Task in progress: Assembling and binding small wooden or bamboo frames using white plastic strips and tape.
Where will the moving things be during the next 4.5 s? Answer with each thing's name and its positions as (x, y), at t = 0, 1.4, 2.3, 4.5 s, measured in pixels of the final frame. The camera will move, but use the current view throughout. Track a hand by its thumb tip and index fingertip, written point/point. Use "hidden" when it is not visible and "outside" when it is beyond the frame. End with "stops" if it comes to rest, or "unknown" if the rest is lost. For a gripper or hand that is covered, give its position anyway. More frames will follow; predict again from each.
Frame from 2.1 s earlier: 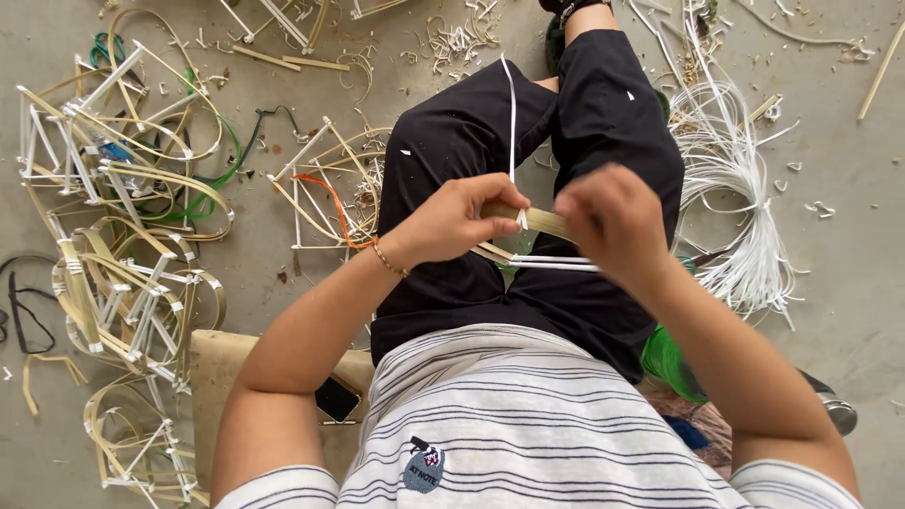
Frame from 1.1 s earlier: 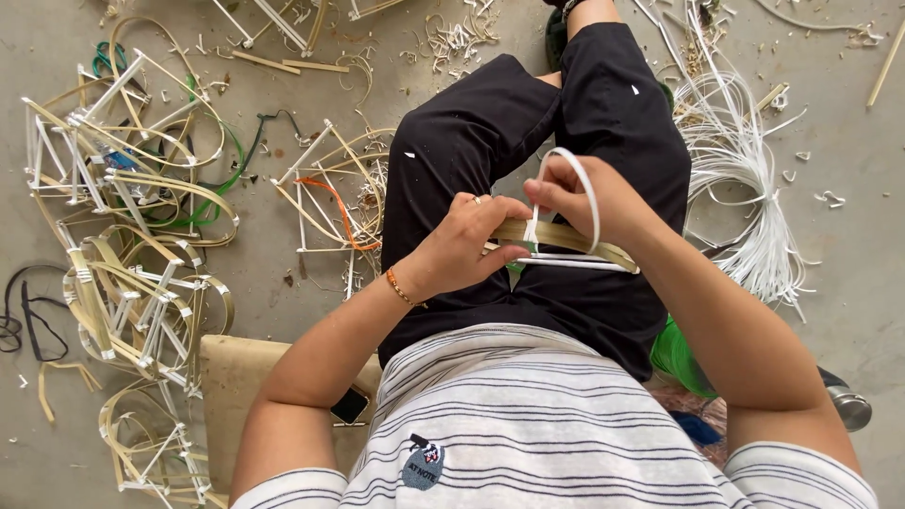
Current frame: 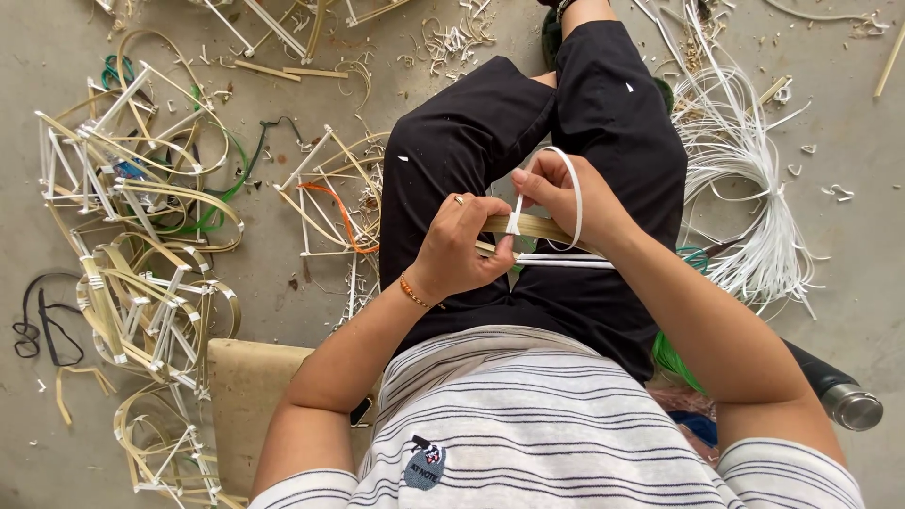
U-shaped bamboo frame with white crossbars: (537, 230) (536, 245) (559, 255) (514, 88)
white plastic strip: (566, 163) (573, 264) (589, 142) (574, 153)
left hand: (506, 236)/(503, 213) (524, 245)/(532, 228) (515, 260)/(524, 231) (472, 180)/(487, 187)
right hand: (513, 177)/(525, 197) (539, 234)/(548, 234) (584, 148)/(590, 171) outside/(893, 144)

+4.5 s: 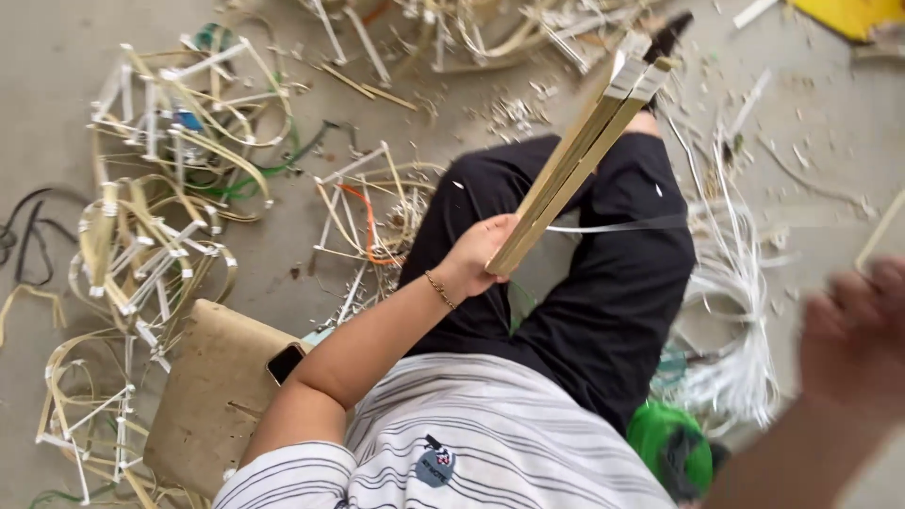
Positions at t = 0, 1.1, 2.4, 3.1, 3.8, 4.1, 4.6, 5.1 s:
U-shaped bamboo frame with white crossbars: (580, 156) (608, 218) (486, 113) (604, 140) (627, 191) (648, 194) (653, 138) (608, 195)
white plastic strip: (615, 226) (696, 252) (563, 306) (644, 315) (665, 348) hidden hidden hidden
teal-handled scissors: (670, 370) (670, 370) (670, 370) (647, 363) (673, 374) (659, 377) (606, 372) (609, 366)
left hand: (516, 221)/(527, 232) (537, 237)/(554, 255) (529, 172)/(541, 175) (620, 240)/(626, 250) (660, 294)/(657, 297) (652, 283)/(651, 268) (587, 187)/(575, 177) (553, 223)/(581, 191)
right hand: (903, 308)/(888, 300) (579, 248)/(585, 239) (634, 409)/(632, 412) (633, 359)/(672, 369) (632, 362)/(669, 342) (631, 357)/(659, 348) (611, 355)/(612, 355) (704, 274)/(704, 278)

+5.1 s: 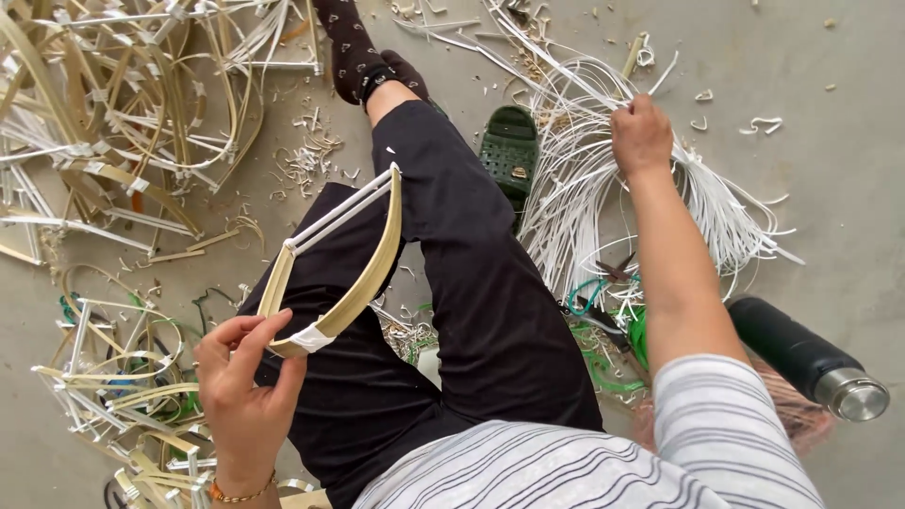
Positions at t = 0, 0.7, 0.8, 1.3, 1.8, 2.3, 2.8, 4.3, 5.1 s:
U-shaped bamboo frame with white crossbars: (337, 266) (338, 423) (352, 445) (401, 493) (404, 477) (374, 501) (393, 435) (403, 403) (390, 435)
white plastic strip: hidden (769, 312) (638, 349) (602, 497) (583, 486) (502, 447) (495, 435) outside (469, 508)
left hand: (301, 352)/(284, 316) (318, 472)/(287, 434) (318, 482)/(297, 444) outside/(358, 463) (349, 499)/(350, 456) outside/(324, 471) (340, 437)/(358, 428) (383, 396)/(395, 404) (385, 441)/(378, 425)
right hand: (616, 116)/(620, 120) (558, 312)/(539, 304) (555, 345)/(524, 343) (584, 480)/(555, 466) (517, 454)/(493, 436) (428, 412)/(414, 393) (403, 392)/(394, 383) (400, 452)/(396, 467) (388, 468)/(391, 461)

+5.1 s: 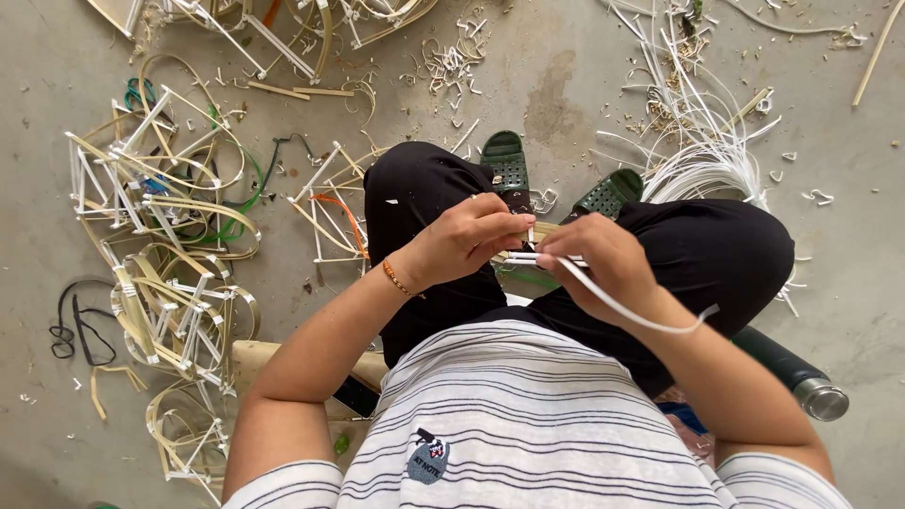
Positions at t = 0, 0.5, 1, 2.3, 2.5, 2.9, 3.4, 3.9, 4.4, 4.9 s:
U-shaped bamboo frame with white crossbars: (534, 240) (562, 252) (535, 231) (535, 241) (532, 238) (535, 251) (538, 241) (535, 245) (545, 247) (551, 142)
white plastic strip: (615, 307) (536, 187) (554, 184) (571, 181) (559, 197) (534, 231) (569, 176) (601, 186) (544, 143) (552, 168)
left hand: (519, 248)/(534, 224) (523, 257)/(530, 235) (511, 233)/(517, 212) (510, 245)/(515, 221) (512, 245)/(514, 224) (512, 263)/(520, 238) (516, 248)/(526, 220) (520, 254)/(524, 228) (506, 232)/(539, 215) (433, 127)/(447, 109)
right hand: (537, 258)/(547, 251) (527, 191)/(541, 204) (542, 226)/(549, 219) (547, 210)/(552, 214) (519, 276)/(508, 272) (540, 207)/(544, 218) (552, 206)/(558, 214) (538, 220)/(543, 222) (521, 194)/(519, 216) (793, 84)/(764, 88)

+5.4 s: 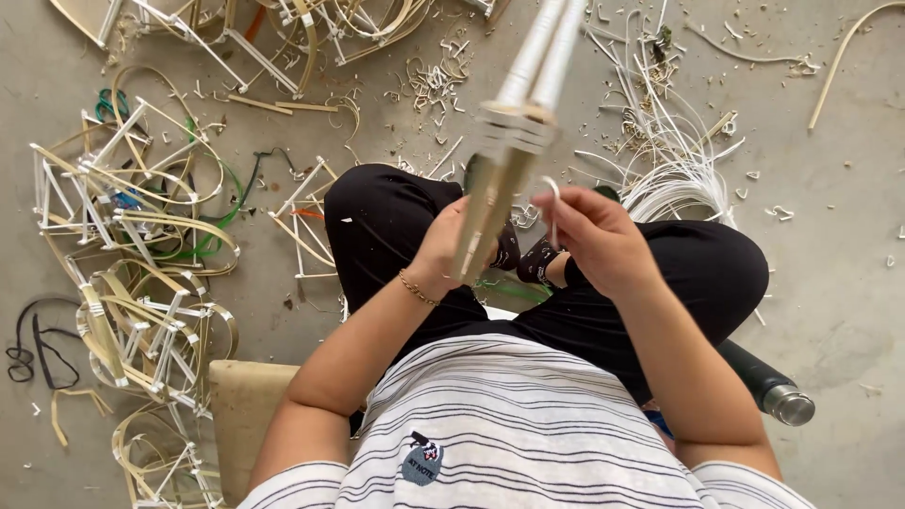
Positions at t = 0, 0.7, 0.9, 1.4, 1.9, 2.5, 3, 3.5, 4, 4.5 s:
U-shaped bamboo frame with white crossbars: (512, 148) (542, 161) (547, 169) (544, 166) (548, 166) (540, 173) (559, 190) (547, 190) (532, 185) (580, 188)
white plastic strip: (553, 205) (553, 203) (548, 200) (535, 194) (522, 187) hidden hidden hidden hidden (525, 191)
left hand: (485, 199)/(503, 202) (491, 196)/(515, 207) (493, 195)/(516, 205) (494, 197)/(515, 207) (495, 198)/(513, 210) (504, 202)/(524, 204) (501, 200)/(523, 211) (497, 202)/(521, 210) (489, 194)/(518, 213) (489, 187)/(514, 219)
right hand: (564, 202)/(546, 202) (523, 197)/(527, 184) (520, 205)/(521, 190) (527, 211)/(528, 194) (523, 209)/(536, 194) (535, 201)/(543, 182) (529, 207)/(538, 198) (529, 213)/(530, 198) (530, 215)/(533, 195) (515, 243)/(515, 212)

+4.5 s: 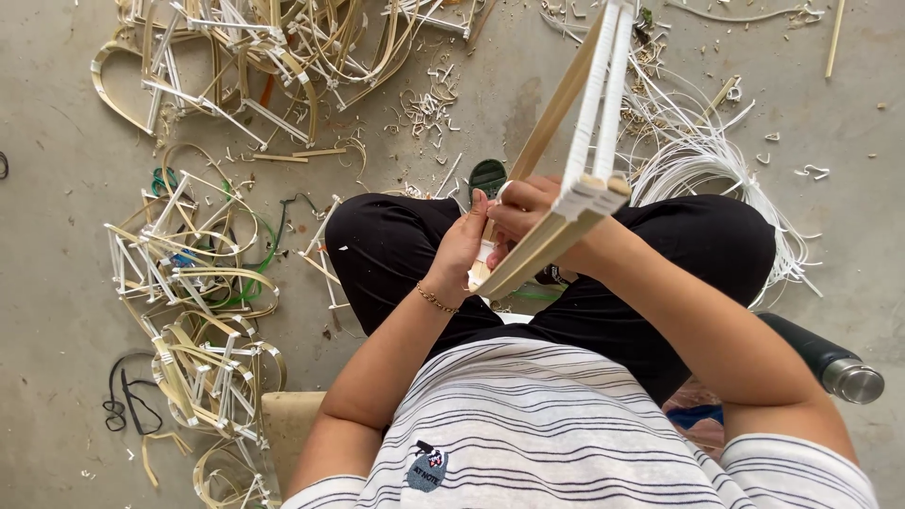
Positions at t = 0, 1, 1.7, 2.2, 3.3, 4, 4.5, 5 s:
U-shaped bamboo frame with white crossbars: (563, 177) (333, 110) (356, 139) (395, 110) (386, 169) (667, 133) (755, 195) (632, 188)
white plastic strip: (502, 191) (472, 227) (427, 255) (573, 232) hidden hidden hidden hidden
teal-handled scissors: hidden (693, 262) (657, 281) (688, 247) (590, 238) hidden hidden hidden
left hand: (473, 193)/(506, 219) (423, 173)/(449, 170) (409, 184)/(430, 190) (528, 166)/(541, 169) (502, 187)/(519, 190) (520, 178)/(510, 142) (553, 257)/(546, 225) (492, 214)/(502, 195)
right hand: (502, 242)/(496, 212) (638, 273)/(624, 281) (664, 278)/(668, 271) (655, 266)/(703, 251) (582, 229)/(594, 188) (700, 204)/(713, 154) (699, 183)/(686, 159) (622, 292)/(634, 268)

